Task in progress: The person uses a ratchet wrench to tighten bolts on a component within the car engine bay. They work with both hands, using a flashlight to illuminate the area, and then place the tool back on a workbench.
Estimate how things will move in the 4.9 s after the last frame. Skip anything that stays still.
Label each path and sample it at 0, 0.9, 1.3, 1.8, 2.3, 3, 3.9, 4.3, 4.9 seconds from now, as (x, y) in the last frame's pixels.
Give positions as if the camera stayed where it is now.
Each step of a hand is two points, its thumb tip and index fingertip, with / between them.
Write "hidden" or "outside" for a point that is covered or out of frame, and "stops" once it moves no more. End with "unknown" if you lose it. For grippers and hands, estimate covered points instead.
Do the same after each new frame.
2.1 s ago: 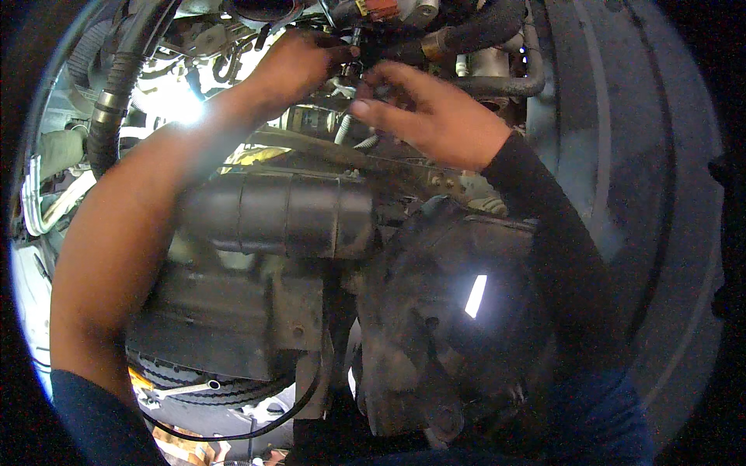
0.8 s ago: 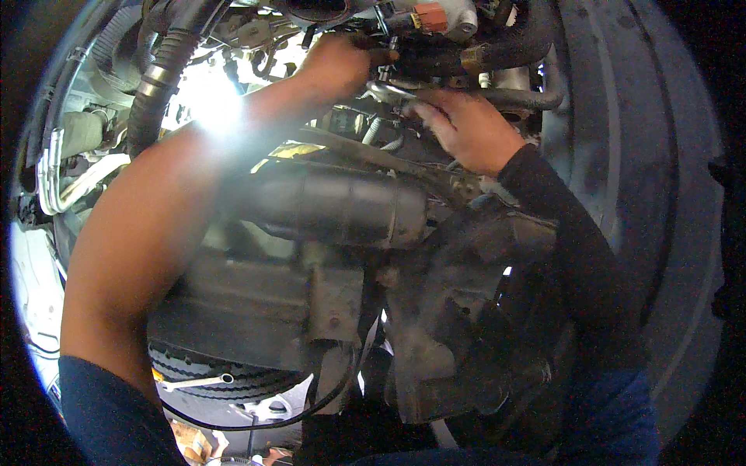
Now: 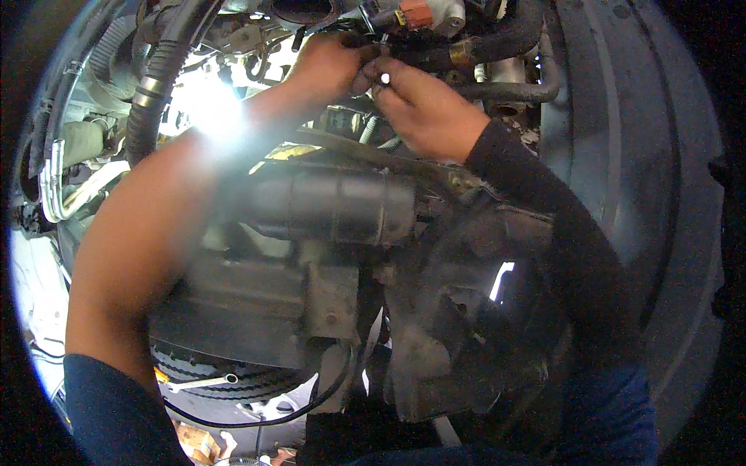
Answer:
chrome ratchet wrench: (384, 79) (387, 90) (394, 89) (374, 86) (375, 87) (384, 87) (373, 80) (376, 86) (407, 91)
left hand: (374, 70)/(379, 58) (378, 64)/(368, 65) (384, 57)/(373, 54) (377, 56)/(373, 55) (382, 54)/(367, 59) (387, 49)/(371, 53) (373, 63)/(371, 55) (396, 49)/(387, 45) (386, 50)/(383, 50)
right hand: (380, 94)/(374, 87) (391, 105)/(383, 101) (409, 99)/(409, 109) (394, 98)/(388, 100) (389, 103)/(388, 101) (401, 104)/(399, 100) (387, 99)/(382, 93) (401, 100)/(394, 101) (440, 100)/(432, 102)

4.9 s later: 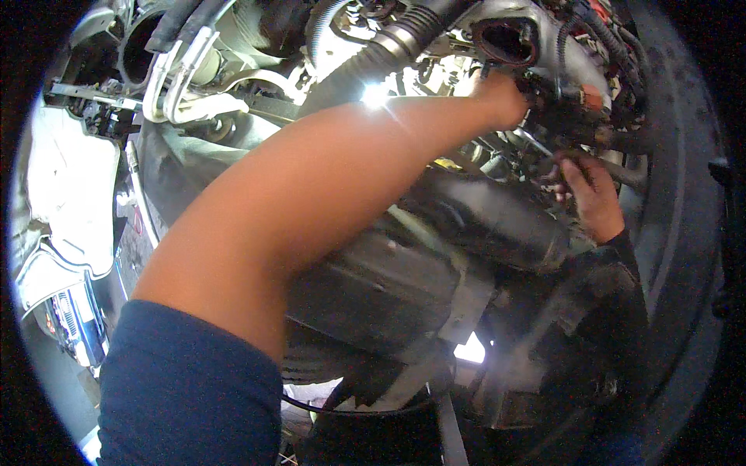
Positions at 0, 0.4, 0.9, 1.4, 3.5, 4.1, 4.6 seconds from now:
chrome ratchet wrench: (537, 143) (534, 138) (546, 157) (539, 168) outside hidden hidden
left hand: (519, 98)/(513, 95) (535, 96)/(521, 92) (526, 122)/(516, 128) (522, 200)/(499, 178) outside (398, 435)/(404, 426) outside
right hand: (563, 162)/(553, 160) (549, 159)/(544, 154) (588, 168)/(567, 167) (644, 351)/(634, 254) outside outside outside

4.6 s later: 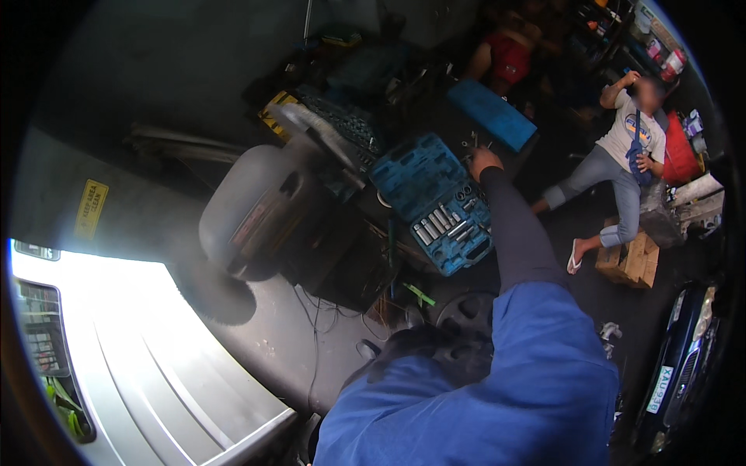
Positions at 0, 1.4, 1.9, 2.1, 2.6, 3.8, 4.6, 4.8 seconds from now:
chrome ratchet wrench: hidden hidden hidden (306, 461) (301, 462) outside outside outside
left hand: (303, 441)/(302, 437) (306, 437)/(305, 437) (304, 433)/(303, 434) (305, 438)/(304, 440) (304, 449)/(305, 451) (320, 460)/(322, 465) outside outside
right hand: (473, 160)/(471, 151) (384, 173)/(384, 167) (394, 166)/(394, 156) (479, 161)/(474, 155) (490, 168)/(490, 161) (425, 145)/(429, 140) (470, 137)/(469, 134) (477, 154)/(477, 147)

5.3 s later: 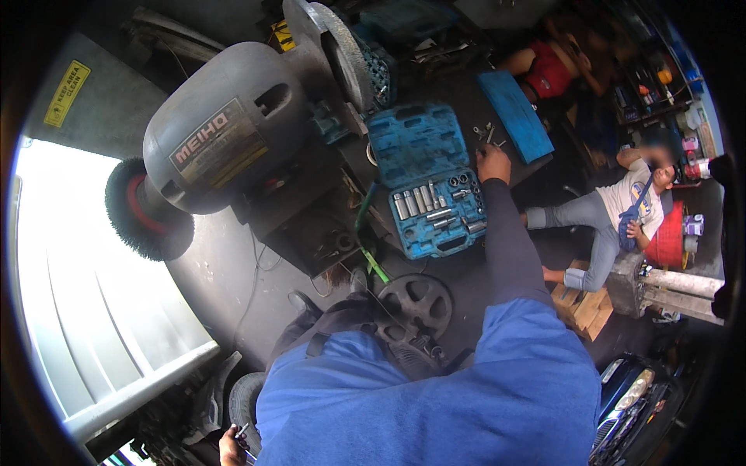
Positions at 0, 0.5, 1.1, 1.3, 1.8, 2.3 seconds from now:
chrome ratchet wrench: (242, 435) (256, 442) (246, 420) (257, 422) (275, 429) (260, 438)
left hand: (231, 423)/(239, 428) (246, 430)/(250, 436) (234, 404)/(243, 409) (245, 406)/(255, 412) (260, 412)/(270, 420) (245, 424)/(255, 430)
right hand: (480, 152)/(484, 148) (483, 154)/(490, 153) (469, 146)/(468, 136) (426, 156)/(426, 146) (300, 178)/(301, 166) (311, 255)/(316, 246)

